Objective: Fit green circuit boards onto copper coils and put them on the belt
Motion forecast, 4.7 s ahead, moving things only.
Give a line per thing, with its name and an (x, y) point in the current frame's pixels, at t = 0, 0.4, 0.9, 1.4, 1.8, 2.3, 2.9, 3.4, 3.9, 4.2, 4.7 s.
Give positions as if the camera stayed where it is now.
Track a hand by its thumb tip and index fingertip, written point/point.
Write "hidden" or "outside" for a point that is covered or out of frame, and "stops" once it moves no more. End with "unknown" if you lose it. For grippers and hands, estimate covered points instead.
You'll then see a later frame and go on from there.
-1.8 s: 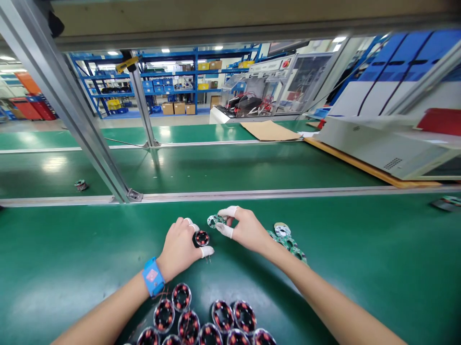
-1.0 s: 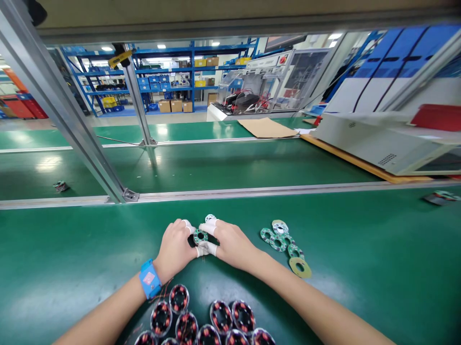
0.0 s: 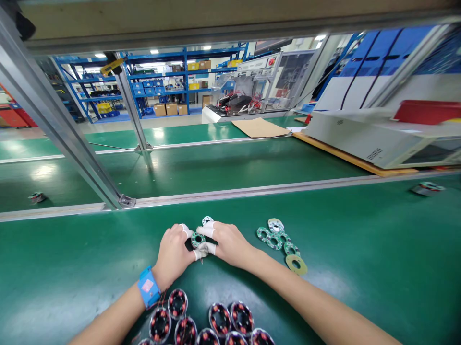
left hand: (205, 246)/(193, 243) (203, 247)/(193, 244) (202, 246)/(193, 245) (204, 246)/(193, 245) (201, 249)/(193, 242) (188, 247)/(195, 254) (198, 247)/(197, 253) (197, 249)/(195, 254) (180, 232)/(195, 227) (194, 254)/(201, 227) (207, 248)/(204, 242)
right hand: (203, 245)/(198, 235) (198, 248)/(194, 235) (200, 248)/(200, 245) (199, 247)/(196, 243) (200, 247)/(193, 238) (200, 247)/(194, 239) (205, 248)/(195, 235) (207, 248)/(196, 238) (210, 225)/(204, 222) (207, 231)/(203, 234) (207, 237)/(205, 240)

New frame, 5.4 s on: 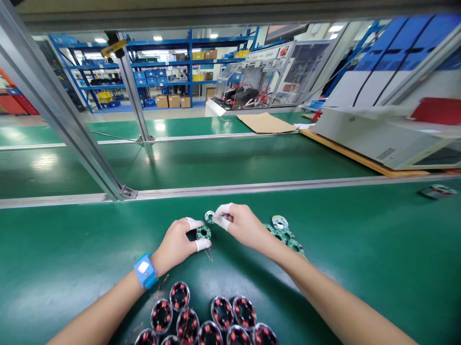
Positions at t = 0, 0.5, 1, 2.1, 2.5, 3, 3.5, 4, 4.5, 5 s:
copper coil in black ring: (204, 236) (167, 175) (85, 184) stops
green ring circuit board: (204, 232) (167, 172) (84, 181) stops
copper coil in black ring: (223, 312) (223, 311) (199, 238) (196, 237) (198, 240) (199, 240) (201, 245) (204, 249) (205, 250) (204, 246)
left hand: (208, 241)/(208, 228) (174, 179)/(171, 177) (191, 216)/(193, 218) (199, 241)/(197, 236) (198, 240)/(198, 244) (197, 241)/(201, 243) (198, 244)/(200, 250) (202, 248)/(206, 246) (199, 248)/(206, 250) (201, 245)/(205, 246)
right hand: (218, 221)/(213, 225) (235, 306)/(209, 311) (206, 241)/(192, 233) (202, 230)/(197, 232) (199, 230)/(196, 235) (203, 242)/(199, 238) (203, 237)/(199, 241) (203, 236)/(204, 244) (204, 238)/(205, 245) (202, 235)/(203, 240)

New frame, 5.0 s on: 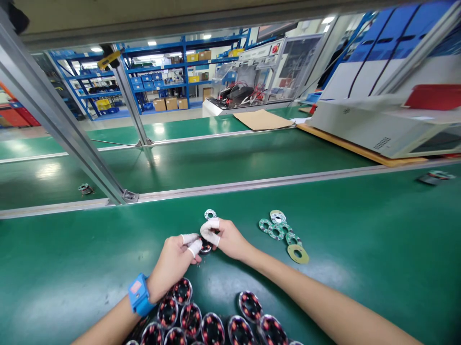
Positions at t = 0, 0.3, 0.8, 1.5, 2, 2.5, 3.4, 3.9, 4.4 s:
green ring circuit board: (210, 215) (210, 214) (210, 215) (209, 214) (210, 218) (205, 225) (201, 237) stops
left hand: (201, 243)/(206, 243) (203, 245)/(201, 226) (205, 252)/(202, 235) (205, 251)/(198, 237) (205, 250)/(197, 236) (205, 250)/(195, 238) (206, 244)/(196, 238) stops
right hand: (201, 233)/(203, 238) (208, 217)/(210, 224) (204, 228)/(210, 235) (211, 225)/(202, 206) (212, 228)/(206, 211) (204, 233)/(201, 223) (205, 244)/(199, 234) (206, 243)/(203, 236) (206, 243)/(203, 236)

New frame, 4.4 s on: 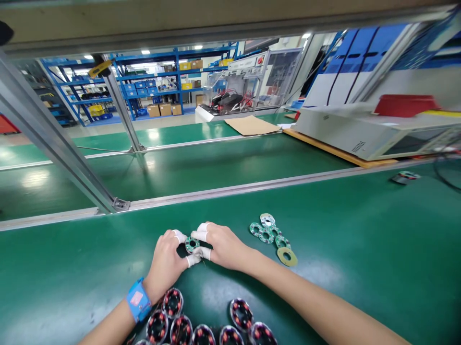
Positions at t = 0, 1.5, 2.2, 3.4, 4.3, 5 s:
copper coil in black ring: (192, 248) (205, 249) (201, 248) (145, 189) (106, 202) (106, 202)
green ring circuit board: (192, 244) (200, 244) (199, 244) (145, 185) (105, 199) (105, 199)
copper coil in black ring: (241, 314) (241, 314) (241, 314) (240, 315) (190, 242) (186, 239)
left hand: (198, 253)/(188, 246) (186, 254)/(193, 256) (186, 252)/(196, 255) (151, 184)/(148, 186) (193, 254)/(192, 221) (191, 253)/(192, 233)
right hand: (198, 250)/(194, 243) (197, 255)/(187, 240) (205, 246)/(191, 231) (246, 290)/(230, 307) (191, 257)/(183, 236) (227, 227)/(222, 227)

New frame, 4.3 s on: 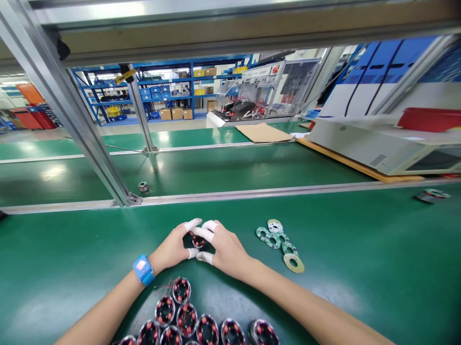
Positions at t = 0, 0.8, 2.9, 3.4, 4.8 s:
copper coil in black ring: (198, 239) (194, 237) (200, 243) (191, 242) (186, 242)
left hand: (200, 251)/(201, 220) (198, 249)/(200, 231) (202, 248)/(202, 234) (198, 245)/(195, 232) (199, 245)/(188, 240)
right hand: (198, 253)/(192, 232) (235, 227)/(229, 227) unknown

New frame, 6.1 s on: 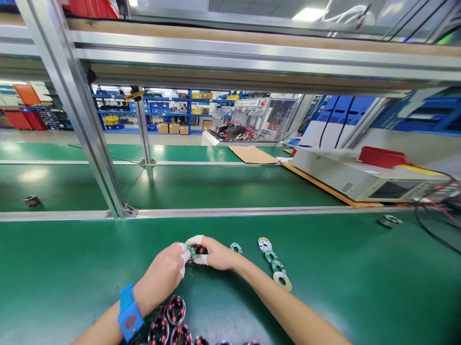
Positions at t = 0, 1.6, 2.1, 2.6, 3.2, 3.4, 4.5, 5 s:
copper coil in black ring: (190, 255) (183, 248) (120, 202) stops
green ring circuit board: (190, 252) (184, 246) (125, 199) stops
copper coil in black ring: (176, 310) (176, 310) (166, 303) (186, 257) (185, 256) (185, 256) hidden hidden
left hand: (175, 262)/(186, 263) (187, 250)/(185, 243) (167, 218)/(167, 210) (176, 259)/(190, 247) (187, 265)/(187, 259) (188, 265)/(189, 261) unknown
right hand: (192, 263)/(183, 247) (209, 317)/(196, 319) (174, 315)/(161, 298) (197, 264)/(185, 250) (179, 254)/(184, 254) (178, 255)/(184, 255) unknown

